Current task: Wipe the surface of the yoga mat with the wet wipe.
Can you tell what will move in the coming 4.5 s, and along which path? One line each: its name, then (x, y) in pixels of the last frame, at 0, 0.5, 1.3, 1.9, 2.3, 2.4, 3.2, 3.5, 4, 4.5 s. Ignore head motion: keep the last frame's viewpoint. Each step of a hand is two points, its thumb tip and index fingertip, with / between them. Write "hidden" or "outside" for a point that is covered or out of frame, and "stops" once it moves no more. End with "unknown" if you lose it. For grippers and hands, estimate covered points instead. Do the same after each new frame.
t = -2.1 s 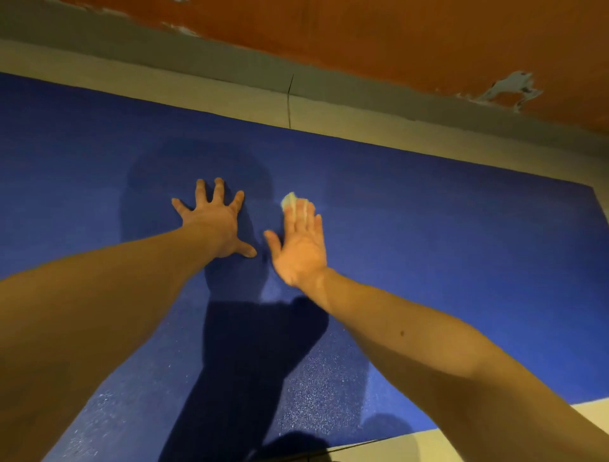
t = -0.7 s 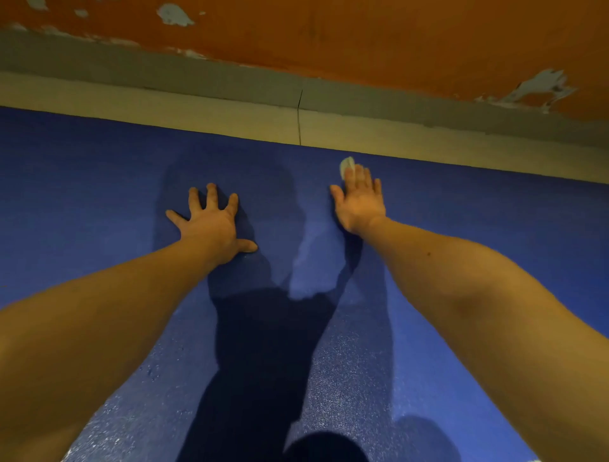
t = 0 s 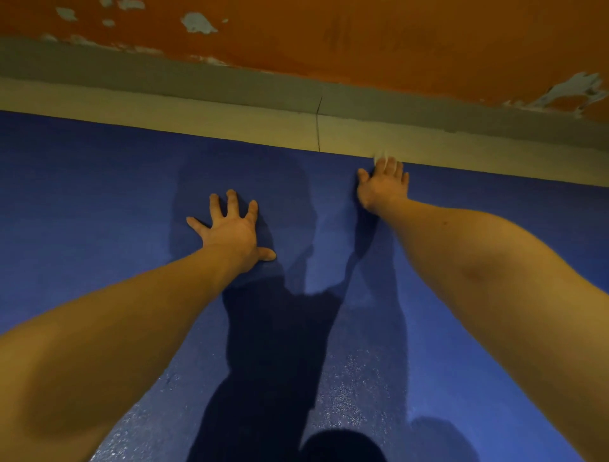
white wet wipe: (383, 160) (321, 157) (363, 182) (351, 200) (310, 212) (309, 215) (346, 244) (356, 258) (367, 276) (332, 303)
left hand: (276, 252)/(252, 196) (275, 252)/(253, 196) (276, 253)/(254, 196) (272, 253)/(252, 204) (262, 258)/(245, 213) (262, 259)/(245, 216) (256, 307)/(242, 254) (246, 332)/(238, 273) (241, 347)/(236, 287) (237, 362)/(232, 303)
right hand: (363, 171)/(387, 158) (313, 172)/(322, 149) (351, 199)/(366, 176) (342, 220)/(357, 191) (289, 236)/(312, 206) (292, 240)/(309, 207) (330, 269)/(347, 234) (326, 281)/(355, 250) (347, 301)/(371, 267) (318, 333)/(331, 292)

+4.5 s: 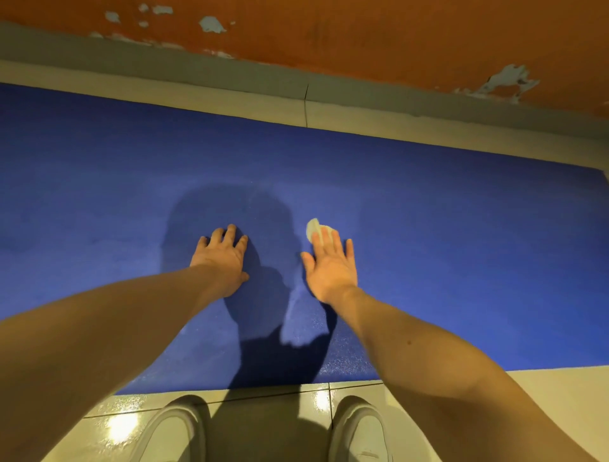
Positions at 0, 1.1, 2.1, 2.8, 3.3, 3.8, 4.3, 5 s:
white wet wipe: (317, 231) (291, 272) (339, 292) (330, 318) (346, 335) (289, 358) (250, 384) (241, 361)
left hand: (246, 272)/(242, 231) (232, 314)/(238, 269) (229, 341)/(235, 290) (220, 359)/(231, 309) (217, 372)/(232, 322) (206, 374)/(224, 322) (194, 383)/(207, 330) (180, 374)/(193, 325)
right hand: (307, 253)/(316, 223) (270, 301)/(289, 265) (317, 316)/(342, 287) (302, 338)/(331, 311) (316, 358)/(347, 334) (260, 403)/(290, 364) (198, 434)/(244, 384) (219, 407)/(239, 360)

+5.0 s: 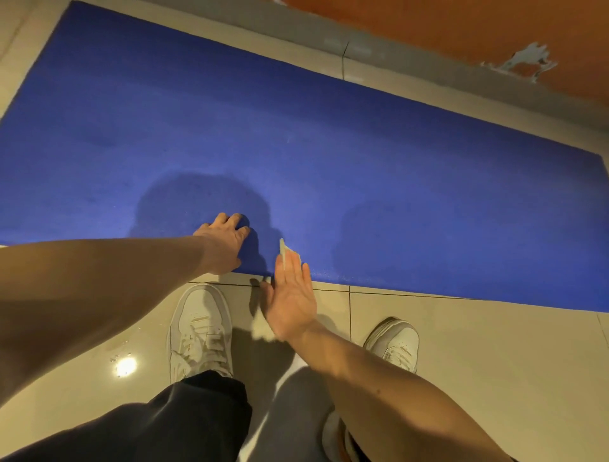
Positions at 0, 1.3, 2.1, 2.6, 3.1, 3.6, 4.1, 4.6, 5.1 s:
white wet wipe: (286, 252) (286, 264) (304, 258) (306, 258) (280, 229) (291, 229) (339, 222) (354, 207) (309, 195)
left hand: (237, 256)/(247, 224) (276, 250)/(277, 254) (253, 227)/(256, 225) (247, 224)/(251, 219) (233, 221)/(236, 204) (249, 227)/(241, 193) (252, 216)/(242, 182) (249, 217)/(242, 181) (247, 219)/(238, 174)
right hand: (270, 280)/(282, 255) (296, 267)/(305, 259) (282, 274)/(300, 252) (279, 279)/(295, 260) (261, 254)/(272, 230) (268, 248)/(287, 226) (311, 233)/(335, 215) (333, 219)/(351, 202) (297, 217)/(305, 191)

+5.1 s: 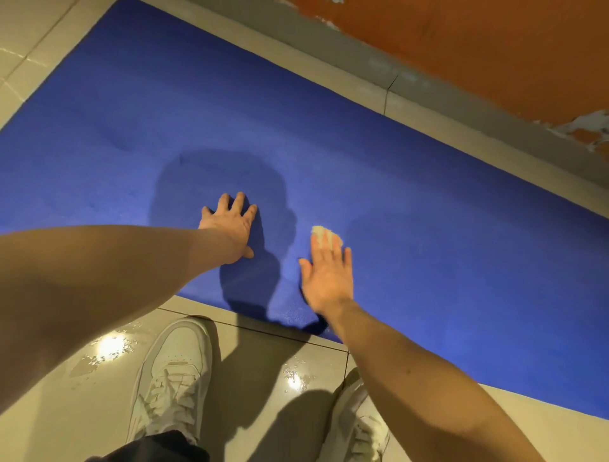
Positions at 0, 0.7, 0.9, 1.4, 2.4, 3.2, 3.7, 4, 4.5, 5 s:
white wet wipe: (324, 237) (359, 224) (347, 220) (373, 209) (332, 175) (377, 163) (373, 148) (332, 133) (359, 127) (381, 120)
left hand: (253, 253)/(252, 201) (262, 220)/(254, 179) (263, 214)/(255, 175) (268, 205)/(259, 167) (286, 180)/(274, 145) (296, 168)/(285, 128) (300, 155)/(284, 127) (298, 155)/(285, 111) stops
right hand: (307, 259)/(320, 231) (338, 238)/(356, 218) (318, 228)/(342, 214) (344, 219)/(372, 206) (312, 196)/(331, 173) (353, 170)/(378, 161) (354, 159)/(372, 143) (312, 146)/(330, 132) (334, 134)/(356, 126) (356, 123)/(379, 120)

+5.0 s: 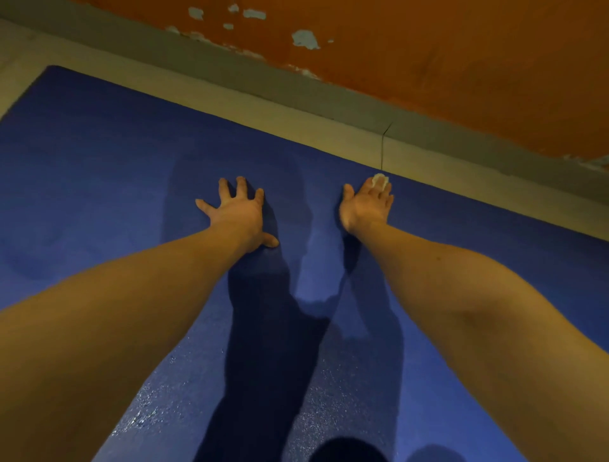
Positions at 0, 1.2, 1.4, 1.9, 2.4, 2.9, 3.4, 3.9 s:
white wet wipe: (380, 182) (356, 167) (371, 174) (302, 226) (300, 303) (288, 398) outside outside
left hand: (279, 242)/(260, 187) (279, 242)/(261, 186) (279, 241)/(260, 185) (265, 241)/(254, 206) (280, 302)/(282, 298) (255, 377)/(262, 362) unknown
right hand: (349, 188)/(377, 179) (335, 176)/(354, 163) (345, 180)/(368, 174) (296, 227)/(300, 217) (309, 311)/(319, 285) (281, 418)/(291, 370) outside outside

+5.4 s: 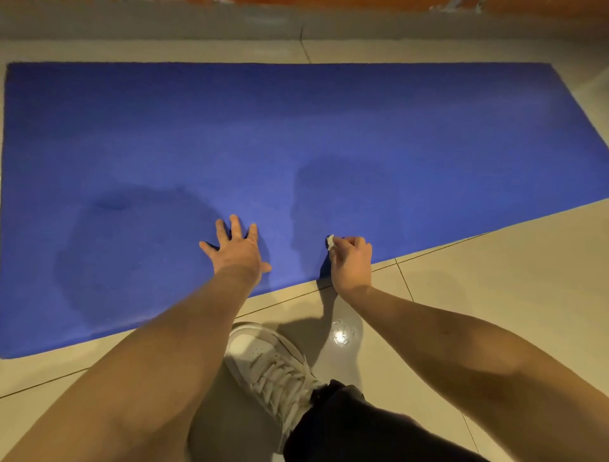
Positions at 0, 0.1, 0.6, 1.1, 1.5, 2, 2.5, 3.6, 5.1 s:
white wet wipe: (331, 242) (330, 242) (336, 243) (296, 258) (328, 249) (340, 253) (308, 272) (279, 241) (301, 192)
left hand: (268, 263)/(251, 222) (268, 262)/(250, 222) (268, 263)/(253, 221) (268, 263)/(253, 221) (268, 263)/(253, 220) (268, 264)/(253, 221) (267, 264)/(253, 220) (254, 248)/(230, 208) (250, 233)/(217, 194)
right hand: (336, 251)/(335, 243) (333, 255)/(332, 242) (326, 271)/(335, 246) (296, 294)/(296, 263) (313, 278)/(322, 247) (333, 285)/(338, 257) (320, 300)/(309, 273) (283, 273)/(279, 241) (287, 216)/(303, 190)

